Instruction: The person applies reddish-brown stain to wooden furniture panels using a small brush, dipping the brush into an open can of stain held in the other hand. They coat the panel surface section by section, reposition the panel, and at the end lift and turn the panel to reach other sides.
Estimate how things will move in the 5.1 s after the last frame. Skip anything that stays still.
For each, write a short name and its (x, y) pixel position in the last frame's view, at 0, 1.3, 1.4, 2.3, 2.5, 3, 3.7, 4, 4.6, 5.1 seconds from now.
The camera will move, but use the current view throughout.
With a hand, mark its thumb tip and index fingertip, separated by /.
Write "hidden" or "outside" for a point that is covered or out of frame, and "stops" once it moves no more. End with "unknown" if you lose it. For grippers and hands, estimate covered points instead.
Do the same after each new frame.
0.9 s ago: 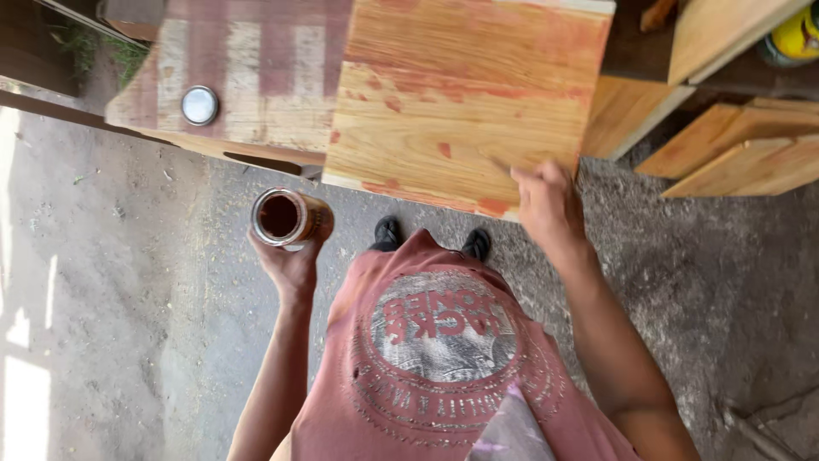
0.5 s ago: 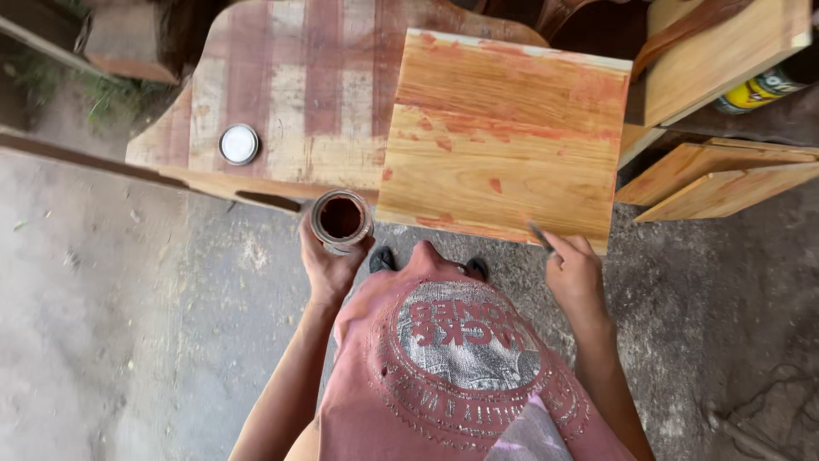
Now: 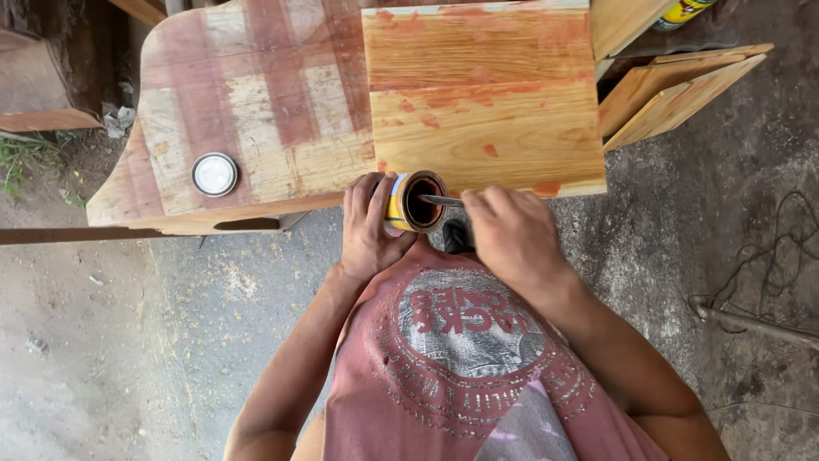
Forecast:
open yellow can of stain: (415, 201) (398, 166) (397, 166) (402, 159) (402, 159) (402, 159) (404, 159) (401, 159) (399, 165) (394, 169)
small thin brush: (443, 201) (554, 121) (545, 121) (553, 105) (570, 104) (551, 130) (544, 106) (539, 95) (528, 72) (558, 200)
left hand: (413, 223)/(391, 175) (433, 178)/(382, 135) (433, 177)/(382, 134) (437, 169)/(386, 126) (438, 168)/(386, 124) (437, 169)/(386, 127) (437, 169)/(386, 125) (436, 170)/(385, 127) (431, 174)/(380, 132) (431, 179)/(382, 134)
right hand: (474, 213)/(465, 193) (561, 150)/(563, 133) (553, 150)/(553, 132) (559, 128)/(558, 116) (562, 128)/(558, 115) (560, 142)/(553, 130) (551, 130)/(543, 114) (579, 59)/(576, 48) (557, 70)/(549, 61) (561, 234)/(559, 213)

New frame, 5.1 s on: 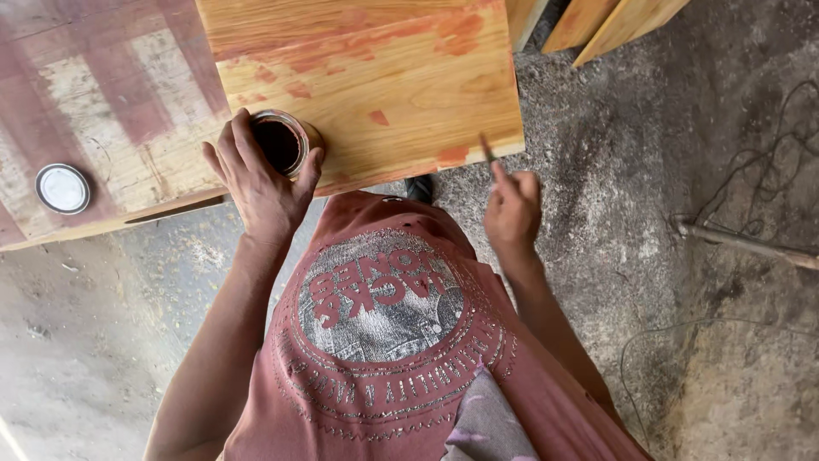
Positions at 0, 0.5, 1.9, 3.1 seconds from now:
open yellow can of stain: (283, 143) (246, 134) (142, 129) (142, 129)
small thin brush: (488, 151) hidden hidden (296, 29)
rectangular wooden panel with red patches: (365, 64) (365, 64) (462, 27) outside
left hand: (321, 154)/(241, 110) (277, 153)/(163, 110) (194, 152)/(150, 120) outside
right hand: (493, 191)/(489, 167) (479, 193)/(472, 177) outside (360, 6)/outside

